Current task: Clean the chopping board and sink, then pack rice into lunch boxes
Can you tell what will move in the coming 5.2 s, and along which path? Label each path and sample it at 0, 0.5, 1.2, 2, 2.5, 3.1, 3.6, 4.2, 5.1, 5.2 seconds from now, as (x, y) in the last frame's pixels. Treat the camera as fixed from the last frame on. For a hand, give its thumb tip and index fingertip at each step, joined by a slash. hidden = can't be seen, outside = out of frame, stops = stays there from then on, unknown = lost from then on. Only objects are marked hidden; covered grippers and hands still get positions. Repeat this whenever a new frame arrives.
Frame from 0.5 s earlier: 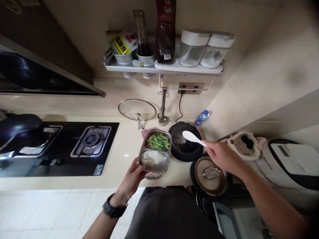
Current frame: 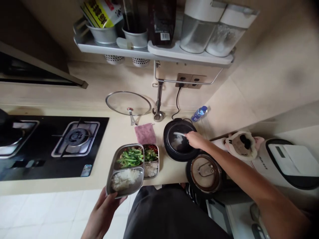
steel lunch box with green beans: (127, 169) (128, 163) (126, 163) (125, 164) (136, 152) (170, 143) (177, 146) stops
white rice paddle: (180, 135) (178, 141) (180, 140) (179, 141) (179, 136) (200, 136) (182, 154) (180, 162) (183, 156) (191, 149)
left hand: (119, 188)/(116, 181) (121, 182)/(118, 172) (119, 179)/(117, 171) (121, 180)/(114, 168) (130, 167)/(121, 155) (165, 158)/(161, 141) (172, 156)/(166, 143) (168, 159)/(163, 145) (164, 156)/(162, 146) (165, 155)/(162, 146)
right hand: (188, 142)/(184, 142) (187, 146)/(184, 145) (190, 145)/(187, 144) (183, 143)/(184, 142) (182, 139)/(184, 138) (211, 142)/(207, 139) (194, 161)/(188, 161) (195, 172)/(186, 166) (196, 169)/(189, 160) (201, 166)/(195, 157)

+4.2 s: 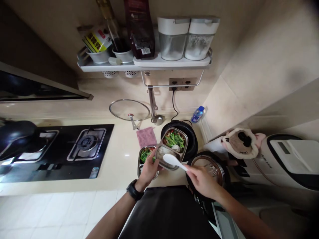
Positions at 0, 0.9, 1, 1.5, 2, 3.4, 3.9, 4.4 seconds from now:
steel lunch box with green beans: (171, 148) (172, 148) (171, 148) (171, 148) (171, 148) hidden hidden (122, 161)
white rice paddle: (174, 161) (177, 156) (184, 149) (170, 162) (172, 160) (180, 140) (177, 142) hidden
right hand: (188, 171)/(180, 165) (190, 168)/(183, 160) (194, 165)/(188, 156) (186, 178)/(176, 167) (184, 169)/(178, 163) (189, 143)/(188, 147) (183, 142)/(188, 145) unknown

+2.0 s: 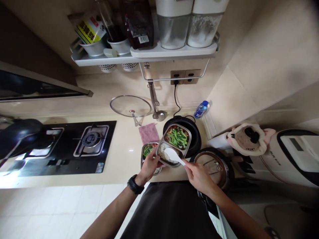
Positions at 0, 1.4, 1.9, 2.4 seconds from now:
steel lunch box with green beans: (174, 145) hidden hidden (126, 157)
white rice paddle: (174, 157) (183, 137) (180, 139) hidden
right hand: (187, 166)/(181, 160) (192, 140)/(191, 143) (187, 138)/(191, 142) unknown

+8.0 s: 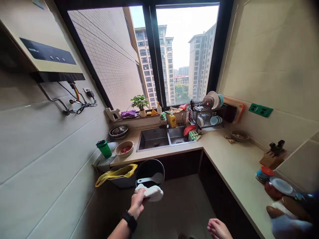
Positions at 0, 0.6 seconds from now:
white rice paddle: (152, 179) (156, 134)
black inner cooker pot: (150, 175) (156, 133)
cream cat-shaped pot holder: (150, 193) (155, 138)
left hand: (145, 190)/(144, 190) (153, 136)/(153, 137)
right hand: (203, 207)/(204, 210) (168, 131)/(169, 131)

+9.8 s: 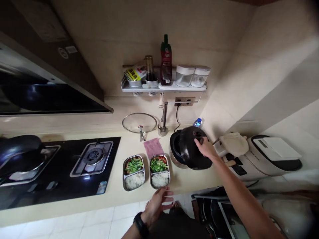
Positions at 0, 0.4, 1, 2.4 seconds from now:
black cooker lid with metal underside: (195, 147) (183, 146) (183, 146) (186, 146)
left hand: (166, 186)/(169, 190) (140, 195)/(143, 198) unknown
right hand: (195, 140)/(201, 141) (182, 138)/(189, 136) (187, 142)/(188, 137) (185, 145)/(183, 139)

